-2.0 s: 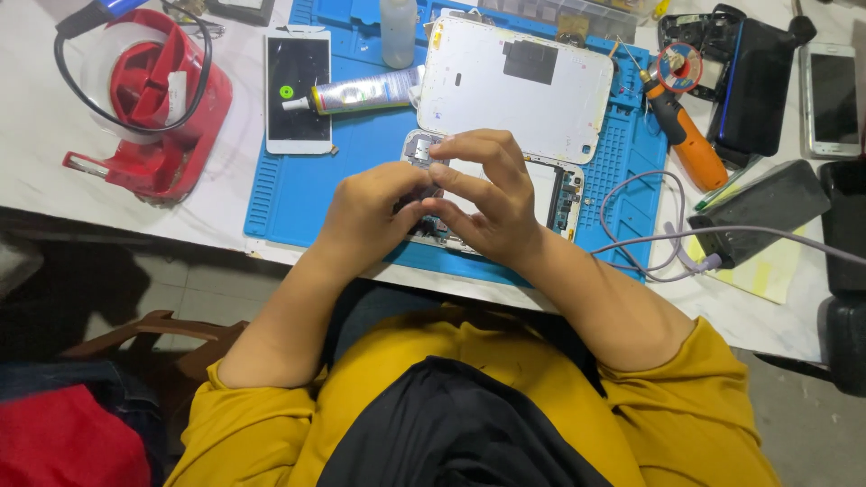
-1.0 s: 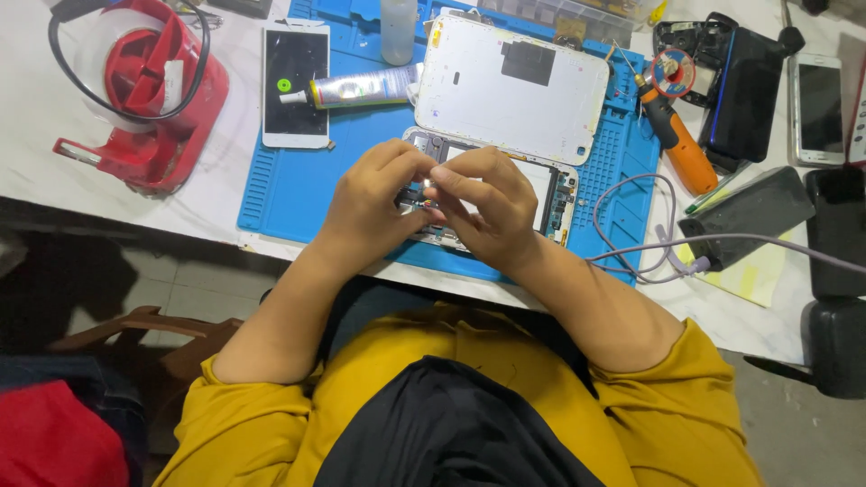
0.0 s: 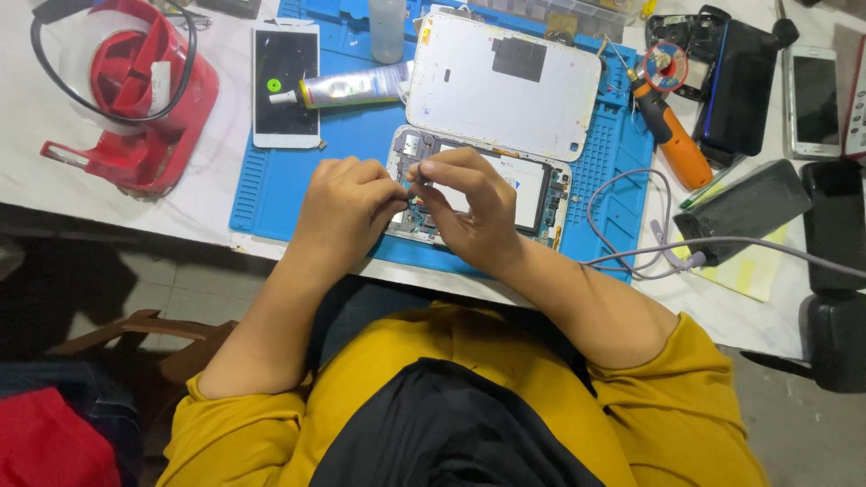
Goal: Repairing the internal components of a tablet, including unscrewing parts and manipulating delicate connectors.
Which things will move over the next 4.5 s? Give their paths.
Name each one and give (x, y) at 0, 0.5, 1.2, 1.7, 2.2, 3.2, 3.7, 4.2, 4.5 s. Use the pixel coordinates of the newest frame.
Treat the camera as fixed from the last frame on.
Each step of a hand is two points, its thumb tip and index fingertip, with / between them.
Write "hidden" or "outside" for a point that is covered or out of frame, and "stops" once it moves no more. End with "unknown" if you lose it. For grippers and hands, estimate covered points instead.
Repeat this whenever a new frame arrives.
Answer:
gray precision screwdriver: (419, 181) (420, 175) (433, 164) (464, 146) (482, 130) (399, 196) (493, 182) (586, 221) (590, 225)
left hand: (399, 198)/(400, 199) (406, 183)/(393, 194) (414, 189)/(393, 197) (403, 185)/(397, 197) (388, 136)/(393, 136) (407, 121)/(409, 114) (405, 123)/(401, 115) stops
right hand: (416, 189)/(420, 168) (415, 189)/(422, 158) (432, 179)/(455, 147) (460, 157)/(497, 125) (479, 139)/(515, 119) (394, 214)/(418, 192) (485, 198)/(528, 197) (586, 222)/(634, 235) (587, 227)/(629, 237)

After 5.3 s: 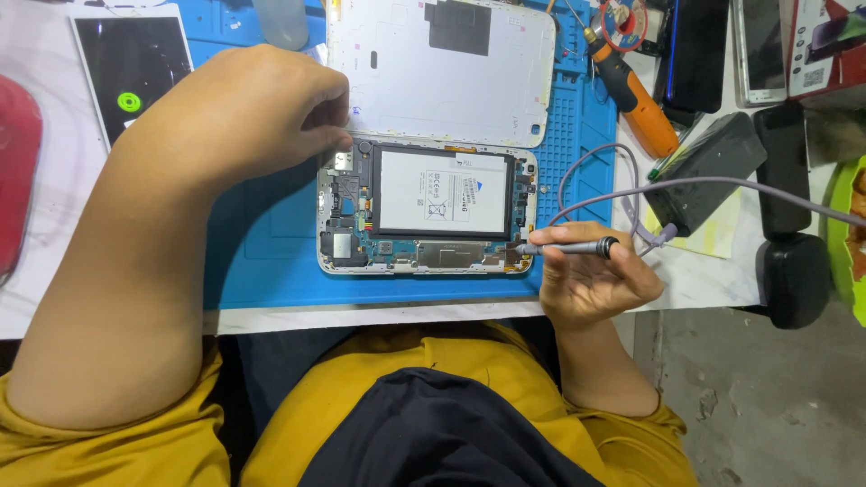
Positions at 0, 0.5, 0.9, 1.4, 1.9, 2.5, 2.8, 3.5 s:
gray precision screwdriver: (568, 248) (623, 152) (653, 100) (773, 96) (703, 82) (839, 187) (824, 216) (790, 170)
orange and black handled tool: (631, 100) (631, 100) (621, 90) (713, 65) (674, 78) outside hidden hidden
right hand: (554, 250)/(617, 255) (851, 236)/outside (624, 128)/(655, 99) (759, 100)/(757, 85) (649, 115)/(702, 93) outside outside outside/(813, 142)

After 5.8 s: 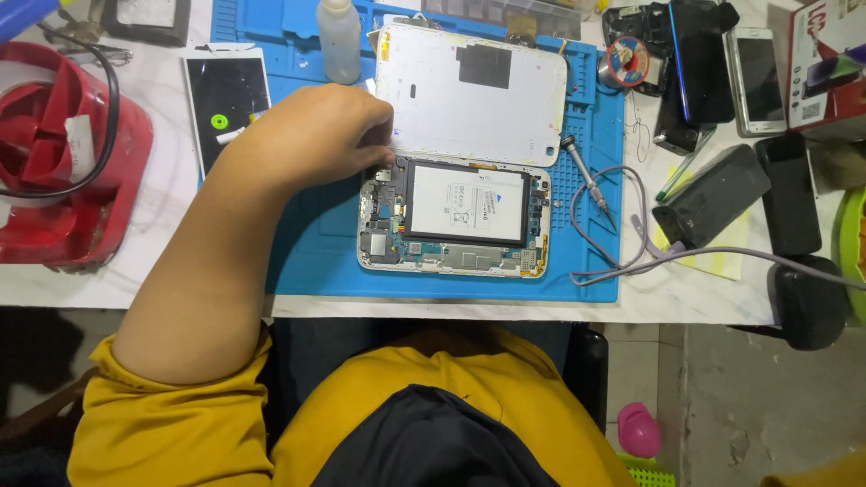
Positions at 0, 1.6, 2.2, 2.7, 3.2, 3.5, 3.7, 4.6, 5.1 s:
gray precision screwdriver: (586, 177) (586, 177) (586, 177) (586, 177) (586, 177) (585, 168) (586, 164) (574, 115) (553, 127)
left hand: (386, 156)/(368, 150) (393, 154)/(378, 145) (394, 154)/(377, 149) (393, 156)/(378, 149) (379, 161)/(374, 152) (362, 148)/(372, 155) (373, 150)/(369, 157) (360, 163)/(371, 153) (365, 158)/(372, 157)
right hand: (795, 143)/(798, 138) (850, 236)/(851, 231) (815, 240)/(814, 236) unknown

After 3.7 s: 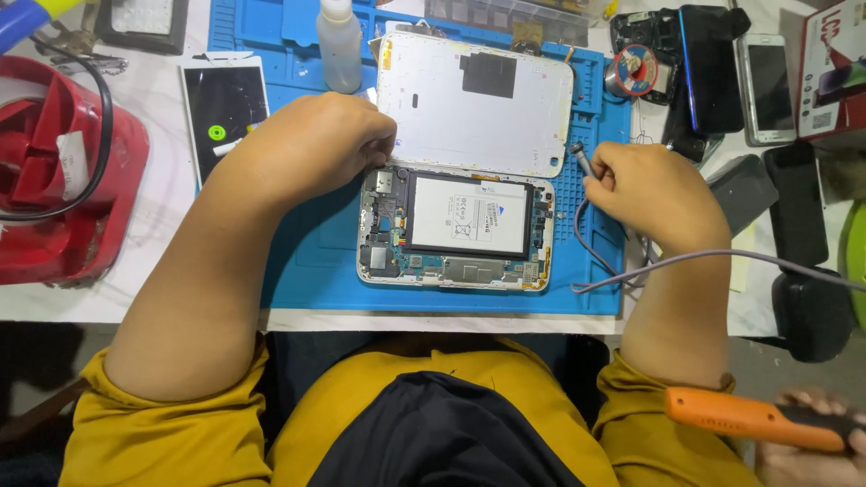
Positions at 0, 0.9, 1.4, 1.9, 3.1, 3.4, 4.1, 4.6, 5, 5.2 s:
gray precision screwdriver: (589, 170) (578, 124) (556, 135) (627, 117) (580, 119) (577, 123) (778, 136) (840, 91) (693, 61) (667, 54)
left hand: (371, 155)/(367, 162) (359, 169)/(370, 158) (364, 163)/(370, 162) (374, 168)/(381, 164) (398, 160)/(397, 153) (400, 160)/(396, 153) (395, 158)/(394, 147) (393, 154)/(392, 143) (393, 150)/(390, 141) (397, 154)/(390, 148)
right hand: (602, 179)/(613, 191) (566, 138)/(549, 125) (551, 146)/(533, 137) (610, 112)/(587, 110) (553, 138)/(606, 82) (546, 143)/(606, 95) (825, 113)/(787, 131) (812, 93)/outside (683, 71)/(701, 26) (664, 64)/(670, 27)

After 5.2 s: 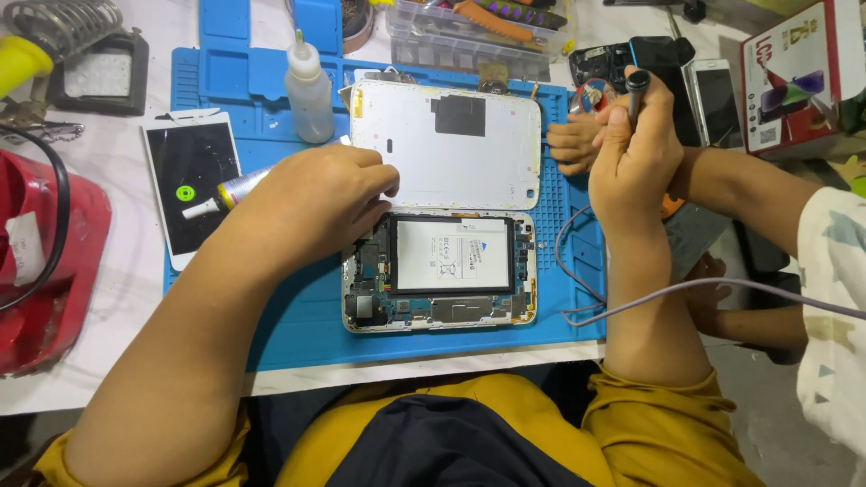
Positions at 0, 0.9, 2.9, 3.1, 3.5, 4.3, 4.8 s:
gray precision screwdriver: (635, 101) (564, 122) hidden hidden (680, 207) (589, 173) (559, 183)
left hand: (380, 204)/(373, 199) (375, 201)/(381, 196) (367, 186)/(372, 177) (381, 194)/(380, 185) stops
right hand: (631, 107)/(633, 74) (536, 169)/(583, 134) unknown

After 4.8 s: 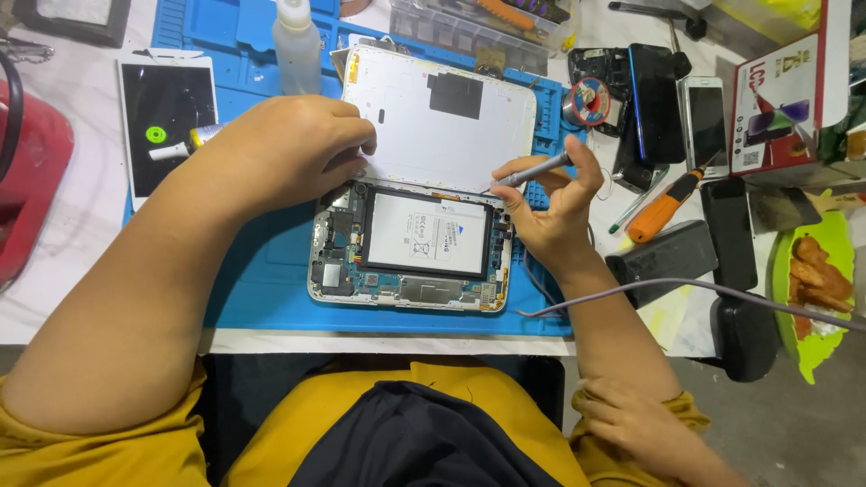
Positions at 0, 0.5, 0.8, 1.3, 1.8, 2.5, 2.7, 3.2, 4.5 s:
gray precision screwdriver: (532, 172) (531, 174) (519, 178) (471, 199) (504, 194) (535, 201) (473, 200) (537, 187) (411, 132)
left hand: (353, 162)/(349, 156) (364, 170)/(354, 167) (356, 159)/(351, 156) (345, 186)/(355, 225) outside outside (123, 316)/(119, 301) (465, 185)/(473, 176) (401, 169)/(438, 91)
right hand: (498, 188)/(563, 143) (498, 193)/(569, 143) (488, 191)/(552, 143) (460, 202)/(484, 191) (482, 199)/(523, 170) (510, 206)/(542, 175) (484, 208)/(476, 175) (515, 195)/(564, 156) (724, 331)/(776, 323)

